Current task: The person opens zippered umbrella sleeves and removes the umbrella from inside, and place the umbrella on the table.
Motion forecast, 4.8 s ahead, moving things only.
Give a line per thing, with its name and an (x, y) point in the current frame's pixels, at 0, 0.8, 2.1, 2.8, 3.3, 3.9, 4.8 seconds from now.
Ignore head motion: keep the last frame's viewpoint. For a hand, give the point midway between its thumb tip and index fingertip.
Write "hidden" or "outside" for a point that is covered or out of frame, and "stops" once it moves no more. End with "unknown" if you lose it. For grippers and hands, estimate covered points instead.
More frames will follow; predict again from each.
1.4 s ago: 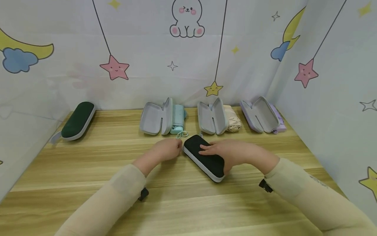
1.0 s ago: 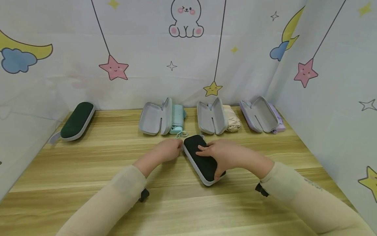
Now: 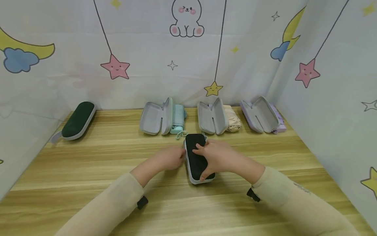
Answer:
black zippered umbrella case: (199, 159) (196, 157) (196, 155) (196, 156) (195, 155) (192, 157) (190, 158)
left hand: (180, 157) (178, 176) (179, 149) (183, 147) (182, 147) (177, 147) (174, 148)
right hand: (193, 164) (190, 162) (184, 179) (183, 181) (187, 184) (201, 184) (205, 178)

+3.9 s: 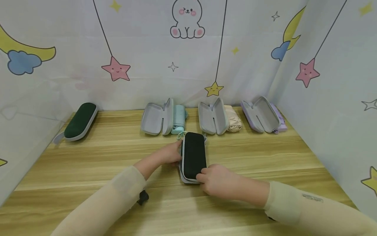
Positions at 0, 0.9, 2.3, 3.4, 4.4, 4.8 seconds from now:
black zippered umbrella case: (193, 157) (191, 158) (189, 160) stops
left hand: (178, 147) (175, 149) (172, 152) (172, 152) (170, 159) (170, 159)
right hand: (202, 184) (206, 178) (206, 176) (203, 155) (177, 163) (173, 186)

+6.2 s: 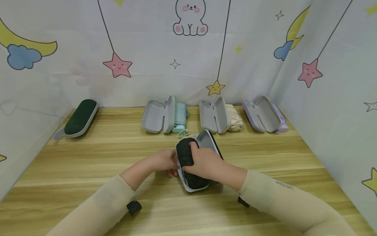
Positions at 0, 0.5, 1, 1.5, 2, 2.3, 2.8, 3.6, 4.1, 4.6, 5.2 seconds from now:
black zippered umbrella case: (199, 162) (199, 162) (201, 162) (201, 161) (197, 161) (193, 161) (189, 160) (186, 160) (186, 160) (187, 160) (166, 160)
folded black umbrella: (191, 163) (192, 163) (193, 164) (194, 161) (202, 152) (209, 144) (222, 145) (213, 157) (213, 157) (212, 157) (190, 158)
left hand: (175, 164) (176, 164) (176, 166) (177, 165) (175, 158) (172, 156) (165, 155) (165, 156) (166, 155) (166, 155) (150, 154)
right hand: (184, 154) (184, 153) (184, 154) (186, 152) (194, 139) (203, 132) (215, 134) (205, 146) (206, 154) (206, 164) (186, 163)

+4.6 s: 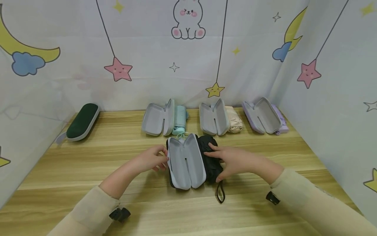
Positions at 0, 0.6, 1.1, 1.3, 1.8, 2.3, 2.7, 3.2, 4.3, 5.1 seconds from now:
black zippered umbrella case: (186, 162) (166, 163) (148, 162) (142, 161) (127, 158) (117, 156) (112, 153) (109, 147) (113, 128) (116, 121)
folded black umbrella: (211, 159) (190, 160) (173, 159) (167, 159) (154, 157) (143, 155) (136, 154) (132, 151) (131, 133) (134, 125)
left hand: (166, 157) (150, 156) (134, 155) (127, 155) (113, 154) (105, 156) (100, 158) (97, 155) (104, 135) (107, 129)
right hand: (206, 165) (185, 165) (169, 164) (163, 163) (148, 161) (135, 160) (129, 159) (125, 155) (126, 140) (128, 136)

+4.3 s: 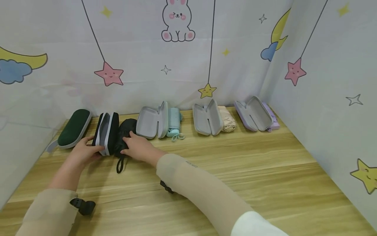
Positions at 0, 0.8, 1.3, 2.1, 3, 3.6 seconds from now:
black zippered umbrella case: (106, 134) (109, 125) (108, 124) (104, 124) stops
folded black umbrella: (125, 138) (128, 129) (129, 127) stops
left hand: (97, 141) (100, 135) (99, 132) (90, 132) (73, 132) (60, 136)
right hand: (120, 145) (122, 140) (123, 136) (109, 144) (110, 144) (128, 154)

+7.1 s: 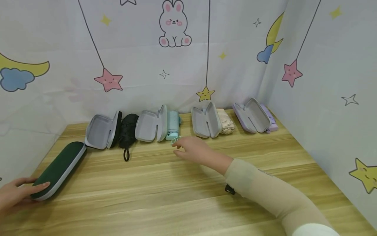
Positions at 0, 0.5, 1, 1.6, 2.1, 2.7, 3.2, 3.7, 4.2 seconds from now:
dark green zippered umbrella case: hidden hidden (77, 178) (99, 177) (123, 171) (145, 165) (160, 161) (172, 159) (186, 158)
right hand: (171, 149) (169, 149) (166, 151) (168, 152) (166, 152) (166, 152) (167, 154) (177, 154) (188, 153)

